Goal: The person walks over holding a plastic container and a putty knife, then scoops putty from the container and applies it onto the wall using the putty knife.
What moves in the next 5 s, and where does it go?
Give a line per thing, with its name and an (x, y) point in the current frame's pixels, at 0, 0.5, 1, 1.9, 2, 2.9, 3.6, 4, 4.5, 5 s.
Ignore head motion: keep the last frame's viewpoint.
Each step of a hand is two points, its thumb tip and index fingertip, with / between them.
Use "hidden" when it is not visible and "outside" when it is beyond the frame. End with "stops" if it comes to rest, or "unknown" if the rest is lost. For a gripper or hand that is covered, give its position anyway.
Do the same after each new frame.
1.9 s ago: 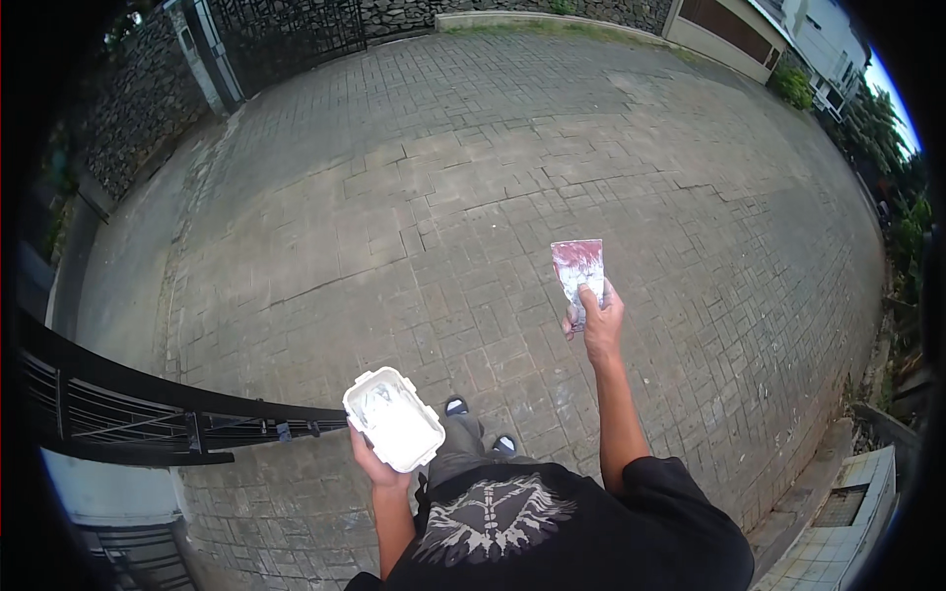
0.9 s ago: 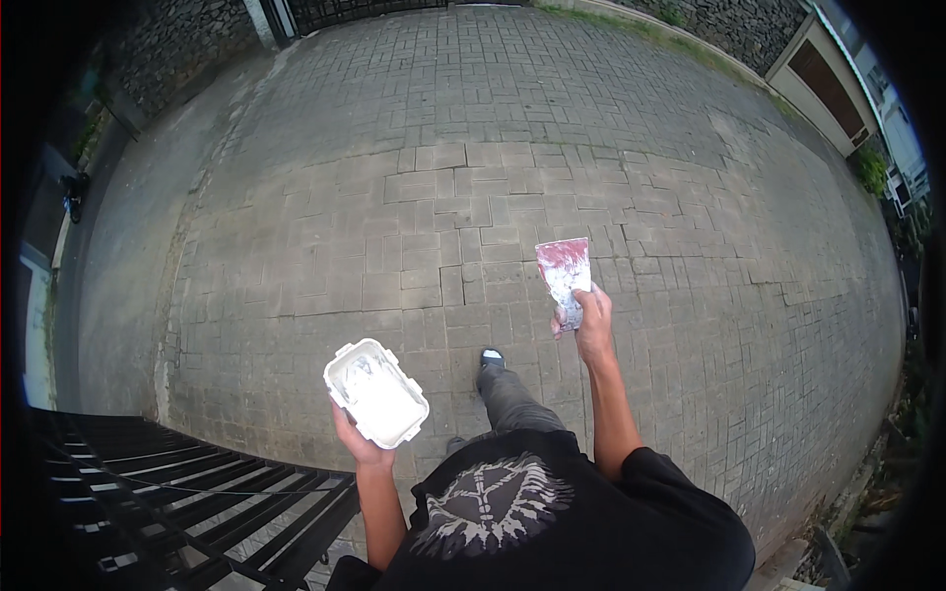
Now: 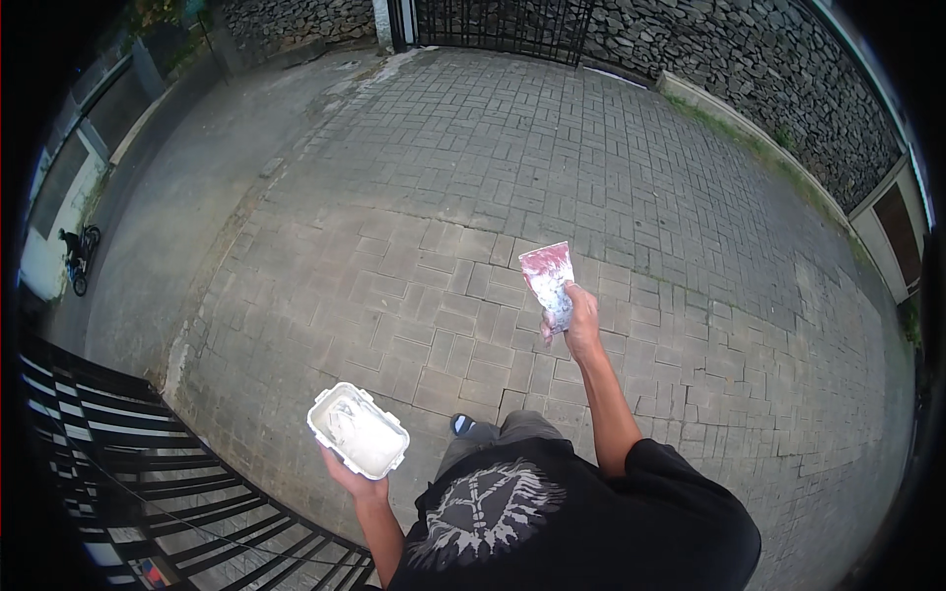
white plastic putty container: (358, 430) (288, 326) (232, 267) (197, 194) (191, 196) (151, 211) (124, 247) (110, 272) (91, 272) (91, 257)
red putty knife: (550, 279) (428, 185) (308, 142) (211, 158) (208, 156) (189, 150) (178, 192) (215, 191) (185, 199) (161, 207)
left hand: (317, 435)/(329, 402) (256, 334)/(268, 309) (210, 287)/(215, 268) (184, 209)/(187, 202) unknown
right hand: (567, 281)/(550, 295) (443, 176)/(429, 197) (300, 151)/(312, 151) (209, 172)/(214, 154) (208, 167)/(210, 149) (189, 161)/(190, 158) (176, 200)/(178, 196) (213, 202)/(213, 201) (182, 202)/(183, 201) (159, 212)/(160, 212)

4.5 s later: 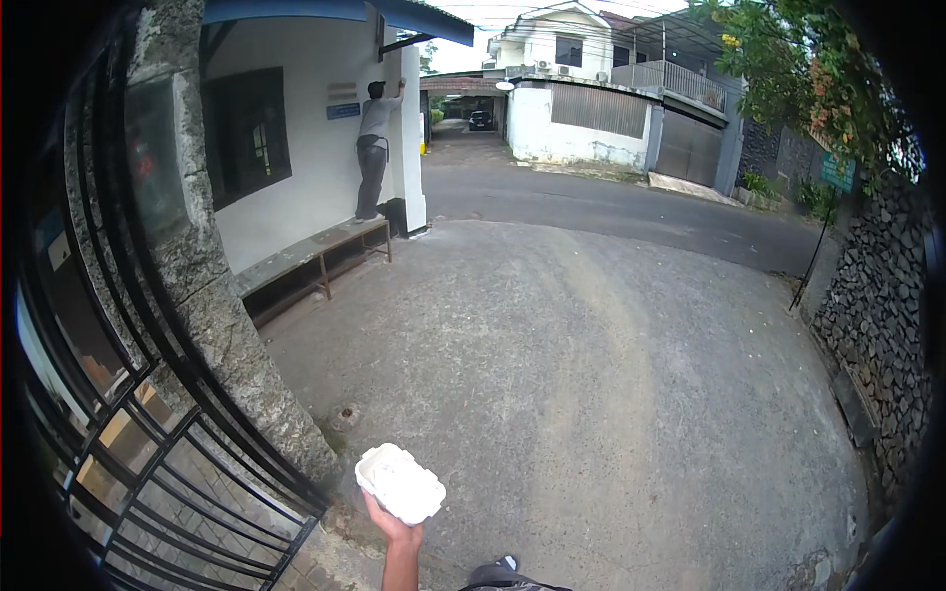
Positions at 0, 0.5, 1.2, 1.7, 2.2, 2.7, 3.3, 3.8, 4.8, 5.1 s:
white plastic putty container: (399, 483) (496, 354) (530, 285) (525, 254) (515, 228) (501, 225) (440, 242) (383, 267) (263, 268) (229, 262)
red putty knife: (666, 562) (655, 476) (647, 376) (637, 319) hidden hidden (499, 250) (455, 243) (405, 273) (391, 282)
left hand: (362, 485)/(384, 459) (470, 349)/(487, 338) (510, 281)/(521, 278) (512, 251)/(519, 247) (500, 226)/(508, 224) (491, 226)/(495, 224) (433, 245)/(427, 242) (377, 270)/(371, 268) (257, 270)/(254, 269) (223, 262)/(222, 263)
right hand: (661, 555)/(662, 556) (645, 472)/(644, 475) (654, 398)/(654, 400) (629, 321)/(631, 322) (630, 341)/(630, 342) (574, 240)/(575, 241) (497, 251)/(497, 252) (453, 243)/(454, 245) (357, 296)/(357, 297) (390, 284)/(388, 285)

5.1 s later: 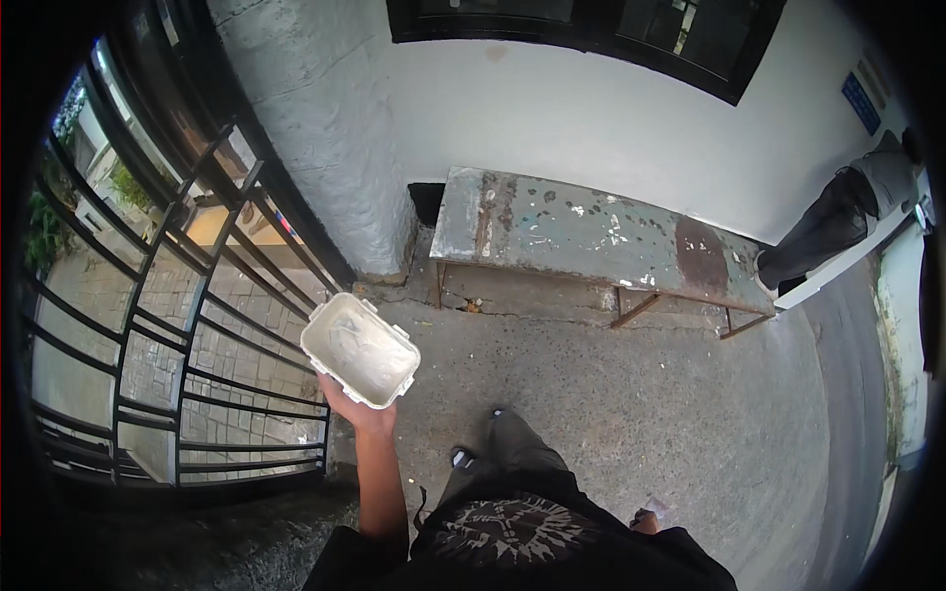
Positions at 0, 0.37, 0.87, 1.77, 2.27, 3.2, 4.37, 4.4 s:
white plastic putty container: (359, 350) (355, 225) (367, 91) (489, 91) (459, 95) hidden (484, 90) (484, 90)
red putty knife: (653, 508) (610, 414) (622, 234) (631, 334) (590, 224) (628, 255) (633, 304) (633, 303)
left hand: (322, 361)/(341, 324) (319, 234)/(336, 212) (333, 98)/(348, 85) (459, 80)/(475, 79) (436, 84)/(448, 81) unknown
right hand: (649, 508)/(646, 505) (599, 409)/(597, 412) (610, 241)/(611, 245) (618, 337)/(618, 342) (579, 232)/(581, 232) (615, 258)/(622, 262) (625, 303)/(626, 306) (625, 302)/(625, 305)

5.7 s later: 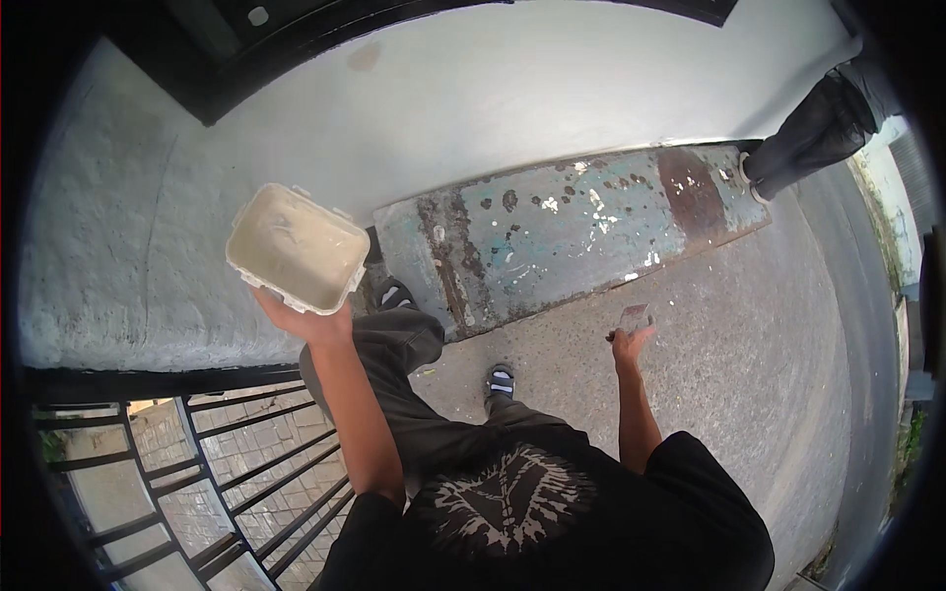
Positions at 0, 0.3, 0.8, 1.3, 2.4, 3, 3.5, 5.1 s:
white plastic putty container: (297, 248) (321, 193) (392, 183) (409, 182) (411, 182) (400, 171) (273, 255) (341, 331)
red putty knife: (633, 321) (583, 222) (462, 185) (461, 195) (460, 201) (482, 170) (472, 156) (281, 113)
left hand: (254, 274)/(268, 229) (264, 220)/(285, 178) (343, 185)/(374, 155) (364, 171)/(385, 145) (371, 168)/(378, 151) (363, 178)/(363, 155) (242, 283)/(250, 245) (322, 360)/(331, 334)
right hand: (620, 329)/(645, 313) (588, 252)/(599, 237) (497, 205)/(503, 186) (491, 202)/(493, 183) (471, 204)/(472, 193) (513, 179)/(511, 180) (494, 170)/(488, 169) (310, 116)/(284, 114)

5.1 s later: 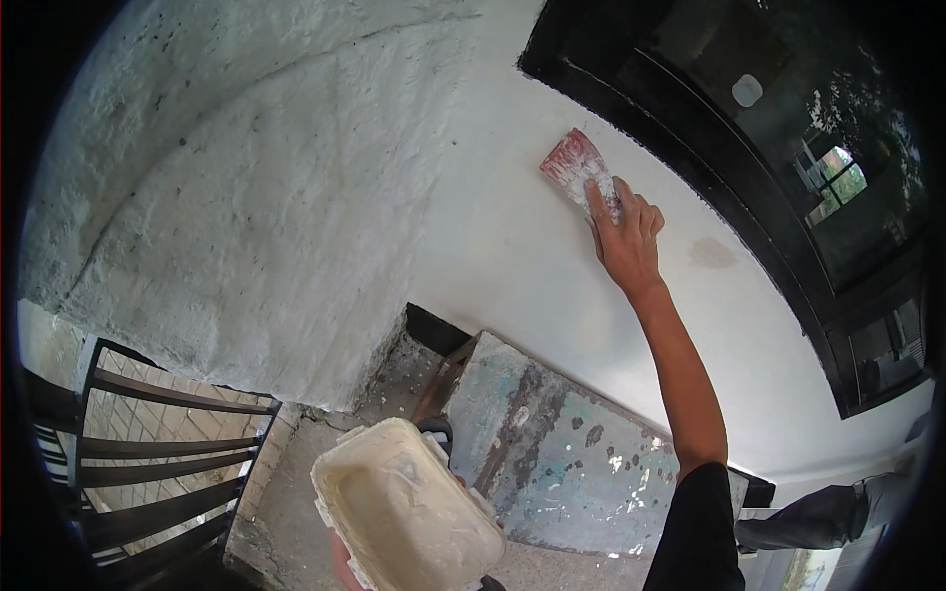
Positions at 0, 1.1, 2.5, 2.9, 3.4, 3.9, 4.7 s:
white plastic putty container: (406, 510) hidden hidden hidden hidden (382, 506) (426, 493)
red putty knife: (581, 174) (599, 208) (572, 175) (569, 193) (575, 185) (623, 168) (614, 166)
right hand: (595, 218)/(590, 185) (576, 262)/(605, 223) (560, 188)/(561, 198) (562, 211)/(565, 217) (568, 201)/(573, 208) (627, 203)/(639, 207) (635, 186)/(647, 192)

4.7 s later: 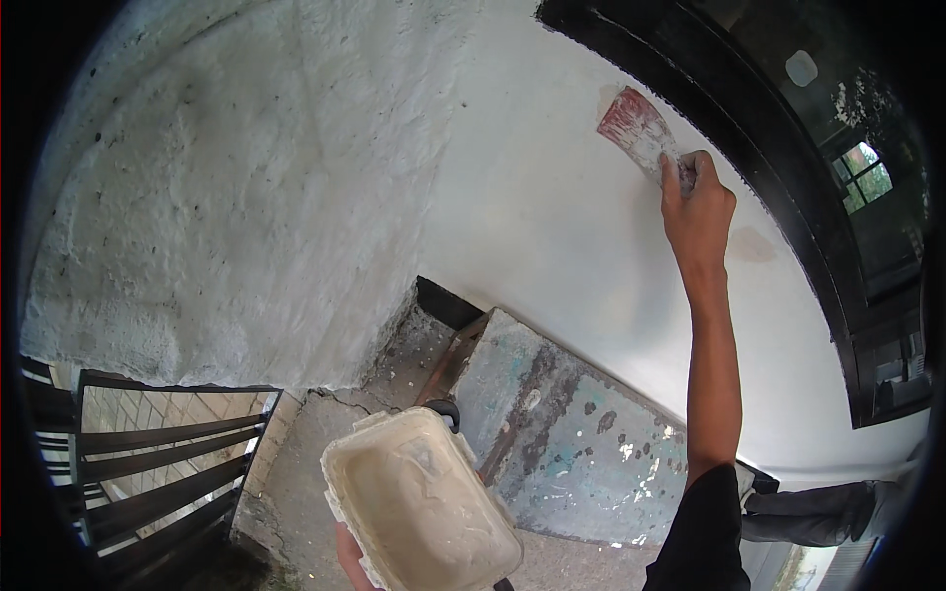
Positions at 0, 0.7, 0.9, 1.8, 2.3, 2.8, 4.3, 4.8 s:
white plastic putty container: (420, 502) (425, 495) (408, 494) (398, 507) (398, 511) (397, 506) (391, 502) (405, 502)
red putty knife: (645, 136) (635, 143) (598, 147) (597, 162) (617, 133) (631, 144) (604, 149) (657, 180)
left hand: (343, 489)/(355, 461) (377, 506)/(415, 483) (340, 514)/(406, 497) (351, 564)/(386, 529) (332, 530)/(391, 513) (345, 511)/(372, 488) (342, 494)/(349, 466) (359, 502)/(359, 473)
right hand: (669, 161)/(681, 169) (612, 162)/(619, 178) (588, 159)/(598, 187) (585, 171)/(598, 195) (605, 148)/(621, 179) (639, 175)/(645, 177) (612, 178)/(620, 181) (671, 203)/(681, 221)

